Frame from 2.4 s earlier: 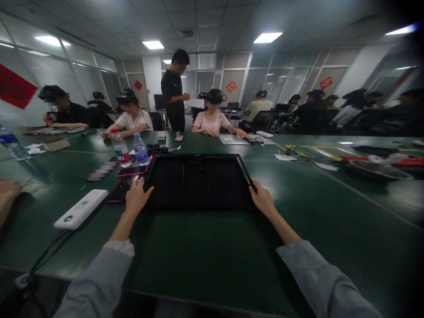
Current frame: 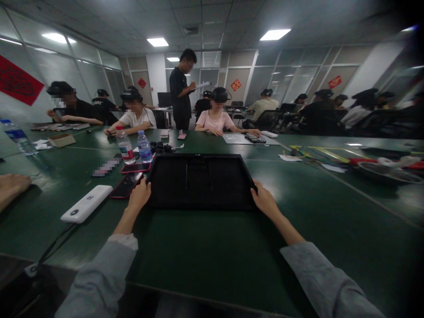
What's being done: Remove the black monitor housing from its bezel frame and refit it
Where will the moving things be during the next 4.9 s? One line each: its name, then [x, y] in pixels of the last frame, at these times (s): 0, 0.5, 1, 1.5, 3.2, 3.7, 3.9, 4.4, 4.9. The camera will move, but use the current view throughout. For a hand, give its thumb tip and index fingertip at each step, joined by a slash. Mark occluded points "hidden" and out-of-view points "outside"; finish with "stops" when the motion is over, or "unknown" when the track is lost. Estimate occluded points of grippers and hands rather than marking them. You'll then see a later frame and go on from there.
black monitor housing: [201, 183] [201, 183] [201, 183] [201, 183] hidden hidden [339, 191] stops
black monitor bezel frame: [201, 180] [202, 182] [203, 183] [201, 181] hidden hidden [340, 189] [276, 172] [216, 176]
left hand: [149, 183]/[146, 180] [152, 181]/[149, 178] [167, 186]/[167, 176] [153, 181]/[149, 176] [156, 182]/[158, 181] [158, 183]/[159, 182] [159, 183]/[160, 182] [157, 181]/[159, 180] [158, 179]/[152, 169]
right hand: [252, 188]/[252, 180] [256, 188]/[258, 178] [239, 190]/[241, 179] [251, 188]/[255, 178] unknown

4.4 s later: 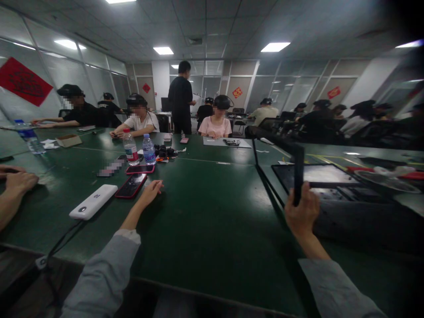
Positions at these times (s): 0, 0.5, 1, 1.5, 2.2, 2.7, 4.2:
black monitor bezel frame: [275, 177] [218, 179] [205, 189] [206, 191] [204, 191] [204, 191] [205, 184]
left hand: [161, 182]/[162, 182] [162, 180]/[157, 171] [161, 188]/[160, 185] [161, 189]/[160, 187] [158, 190]/[154, 185] stops
right hand: [289, 193]/[303, 182] [273, 191]/[289, 180] [255, 198]/[251, 190] [256, 199]/[253, 190] [256, 200]/[251, 190] [255, 199]/[250, 191] [256, 198]/[253, 197]

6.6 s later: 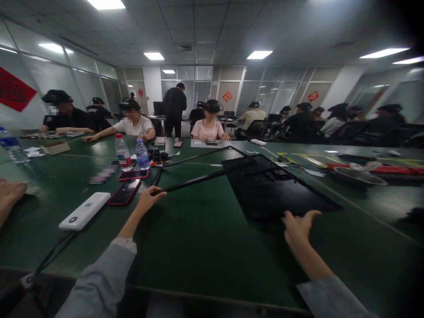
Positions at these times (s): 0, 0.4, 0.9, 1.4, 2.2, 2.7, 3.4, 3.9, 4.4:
black monitor bezel frame: [206, 168] [209, 166] [204, 179] [201, 182] stops
left hand: [165, 193]/[161, 191] [166, 194]/[161, 190] [170, 199]/[164, 194] [160, 189]/[155, 182] [153, 191]/[153, 188] [153, 192]/[151, 191] [152, 193]/[150, 190] [154, 190]/[151, 187] [154, 191]/[150, 191]

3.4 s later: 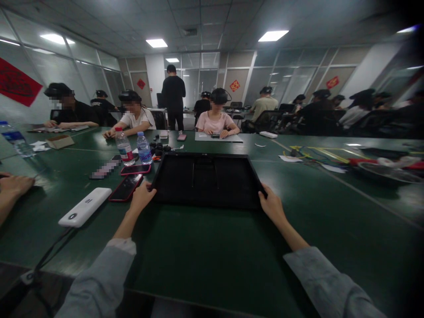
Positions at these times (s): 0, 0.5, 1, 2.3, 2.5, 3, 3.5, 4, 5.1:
left hand: [154, 189]/[152, 186] [155, 186]/[153, 183] [156, 187]/[152, 187] [175, 194]/[176, 183] [175, 194]/[176, 184] [174, 194]/[175, 183] [172, 193]/[175, 183] [173, 193]/[175, 187] [156, 183]/[154, 178]
right hand: [260, 192]/[260, 183] [260, 192]/[261, 183] [261, 192]/[260, 183] [238, 195]/[242, 178] [238, 195]/[236, 184] [238, 196]/[236, 183] [238, 196]/[236, 185] [238, 196]/[234, 189] [257, 190]/[259, 182]

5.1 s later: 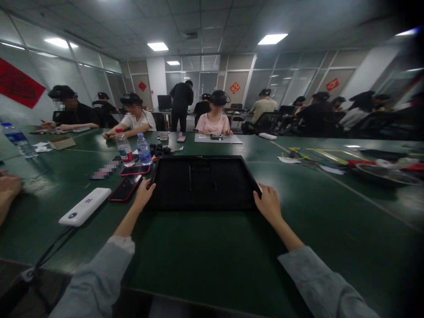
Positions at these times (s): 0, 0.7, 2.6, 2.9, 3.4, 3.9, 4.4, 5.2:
black monitor housing: [203, 184] [202, 189] [320, 188] stops
black monitor bezel frame: [203, 182] [202, 187] hidden hidden [234, 168] [210, 166] [205, 175] [206, 182]

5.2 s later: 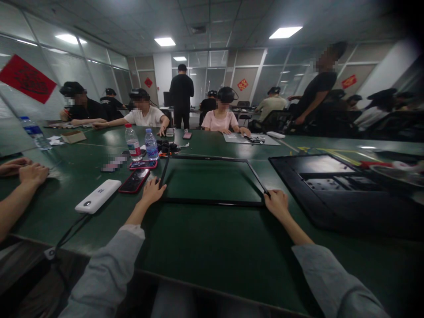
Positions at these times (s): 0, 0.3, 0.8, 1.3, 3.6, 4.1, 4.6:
black monitor housing: [329, 187] [329, 187] [329, 187] [329, 187] hidden hidden [225, 178]
black monitor bezel frame: [212, 178] [212, 179] [212, 181] [211, 183] [217, 175] [220, 156] [223, 156]
left hand: [165, 185]/[162, 180] [166, 185]/[162, 180] [166, 185]/[162, 180] [166, 185]/[162, 180] [182, 192]/[176, 189] [178, 183]/[174, 182] [177, 186]/[171, 183]

